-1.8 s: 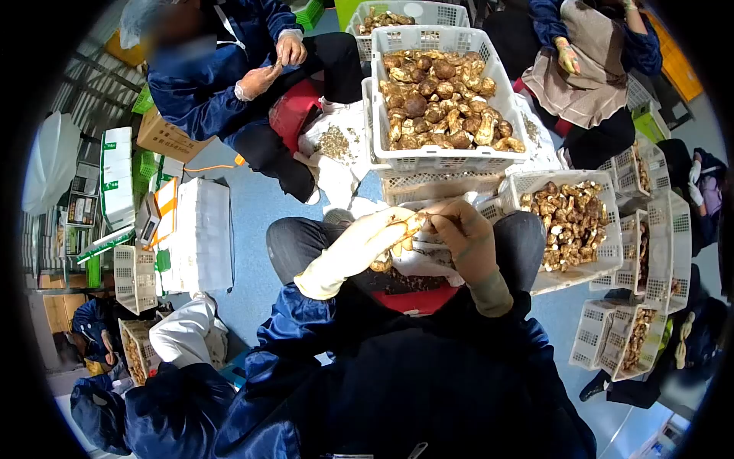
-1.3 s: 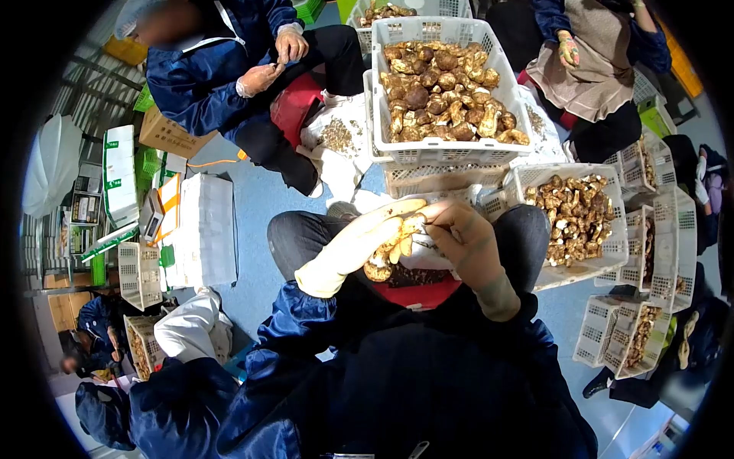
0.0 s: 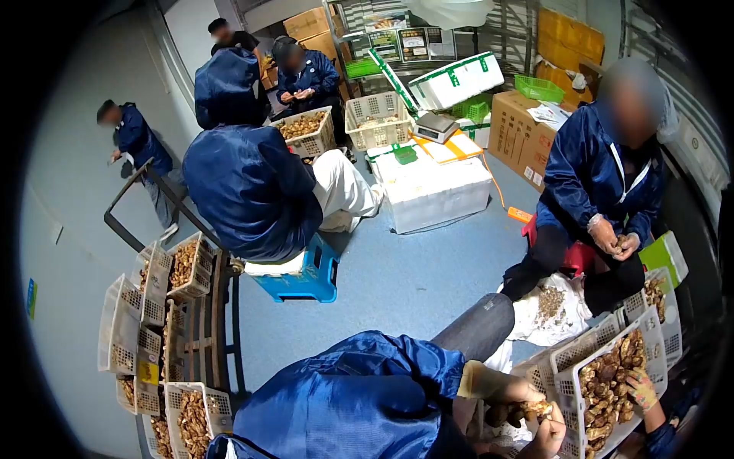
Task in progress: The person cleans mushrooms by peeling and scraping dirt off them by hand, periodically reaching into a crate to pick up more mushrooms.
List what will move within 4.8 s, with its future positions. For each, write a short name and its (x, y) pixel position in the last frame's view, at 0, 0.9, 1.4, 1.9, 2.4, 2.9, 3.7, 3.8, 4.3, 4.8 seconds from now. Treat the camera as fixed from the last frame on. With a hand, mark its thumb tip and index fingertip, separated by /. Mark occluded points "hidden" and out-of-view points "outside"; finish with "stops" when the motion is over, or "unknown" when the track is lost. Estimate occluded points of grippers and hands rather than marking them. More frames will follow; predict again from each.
slender brown mushroom: (531, 410) (514, 425) (515, 432) (515, 431) (519, 432) (519, 417) (511, 435) (513, 436) (514, 438) outside
small paring knife: hidden (530, 435) (523, 446) (520, 450) (528, 447) (525, 444) hidden hidden hidden hidden
left hand: (550, 399)/(542, 413) (527, 422)/(528, 429) (513, 438)/(514, 435) (507, 441)/(512, 437) (513, 438)/(524, 431) (514, 437)/(525, 432) (506, 437)/(512, 436) (505, 437)/(512, 436) (504, 442)/(508, 439) outside
right hand: (545, 416)/(545, 410) (529, 441)/(530, 443) (519, 445)/(519, 447) (519, 449)/(520, 449) (522, 449)/(523, 451) (524, 445)/(525, 446) (512, 445)/(510, 445) (512, 450)/(510, 450) (514, 445)/(510, 444) (503, 446)/(508, 442)

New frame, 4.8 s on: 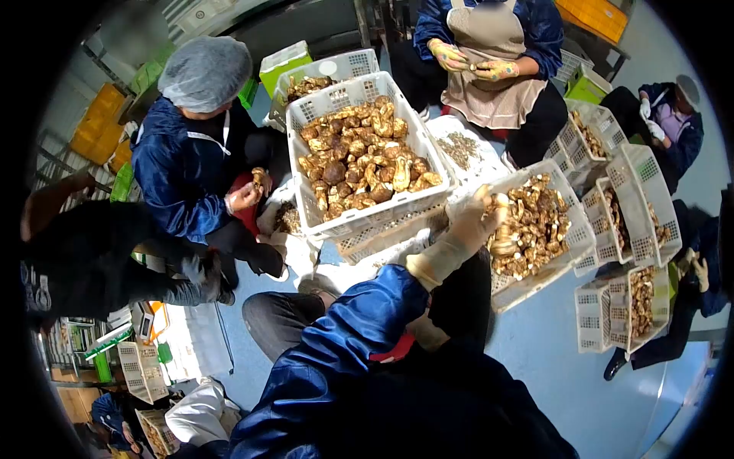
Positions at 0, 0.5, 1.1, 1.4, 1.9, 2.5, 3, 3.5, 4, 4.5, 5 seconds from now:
large thick-stemmed mushroom: (401, 172) (401, 167) (340, 207) (329, 289) (324, 317) (326, 325) (327, 331) (324, 338) (325, 322) (330, 321) (332, 326)
small paring knife: hidden hidden hidden (350, 270) hidden hidden (330, 309) (329, 318) (335, 315) (338, 321) (343, 317)
left hand: (497, 211)/(487, 192) (404, 176)/(415, 174) (317, 196)/(341, 182) (319, 275)/(333, 259) (314, 313)/(327, 289) (318, 321)/(332, 298) (318, 326)/(333, 307) (312, 324)/(336, 325) (327, 331)/(317, 295) (337, 333)/(323, 299) (340, 341)/(331, 306)
right hand: (385, 300)/(383, 293) (376, 310)/(380, 310) (391, 286)/(391, 291) (362, 274)/(357, 268) (327, 308)/(314, 297) (328, 311)/(328, 303) (334, 307)/(331, 302) (330, 320)/(323, 310) (336, 322)/(335, 313) (337, 325)/(337, 317) (344, 325)/(346, 319)

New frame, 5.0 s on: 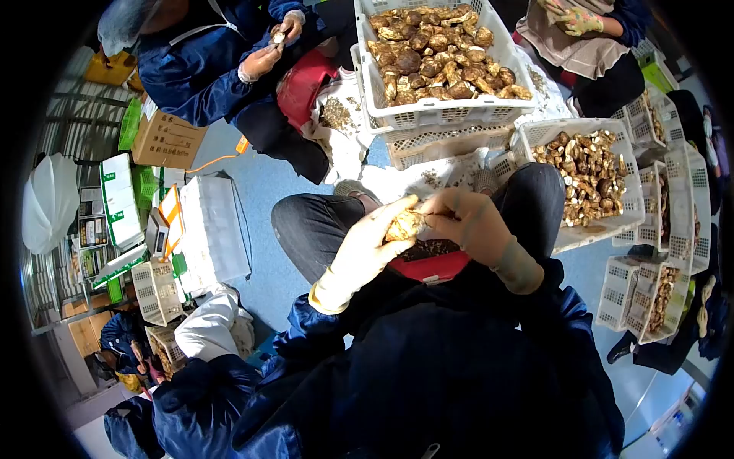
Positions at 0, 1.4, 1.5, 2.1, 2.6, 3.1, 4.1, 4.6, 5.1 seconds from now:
large thick-stemmed mushroom: (404, 226) (408, 234) (409, 235) (409, 235) (405, 232) (401, 234) (390, 271) (387, 265) (393, 240)
small paring knife: (427, 215) (430, 225) (431, 225) (433, 221) (431, 216) (422, 226) (405, 245) (400, 237) (421, 211)
left hand: (416, 246)/(411, 199) (413, 252)/(419, 207) (409, 250)/(419, 209) (420, 257)/(424, 210) (421, 246)/(421, 214) (395, 214)/(414, 196) (403, 249)/(416, 250) (404, 247)/(415, 251) (378, 213)/(405, 214)
right hand: (427, 225)/(429, 217) (430, 233)/(437, 229) (426, 232)/(432, 228) (433, 230)/(434, 227) (441, 225)/(443, 221) (457, 190)/(460, 193) (426, 244)/(425, 240) (425, 238)/(421, 235) (426, 212)/(426, 213)

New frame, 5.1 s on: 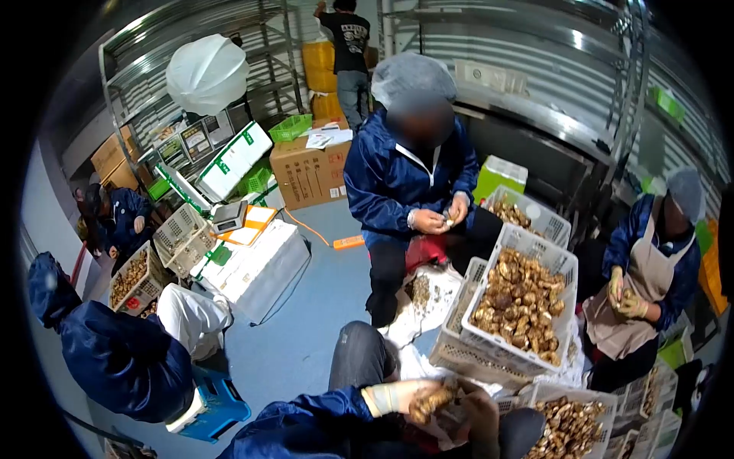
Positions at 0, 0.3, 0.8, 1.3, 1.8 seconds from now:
large thick-stemmed mushroom: (431, 403) (436, 410) (436, 388) (431, 384) (436, 398)
left hand: (435, 383)/(450, 393) (441, 390)/(451, 398) (439, 403)/(445, 394) (435, 396)/(444, 383) (438, 411)/(441, 394)
right hand: (464, 399)/(463, 400) (460, 398)/(455, 392) (445, 405)/(453, 380) (456, 394)/(458, 388) (458, 397)/(458, 390)

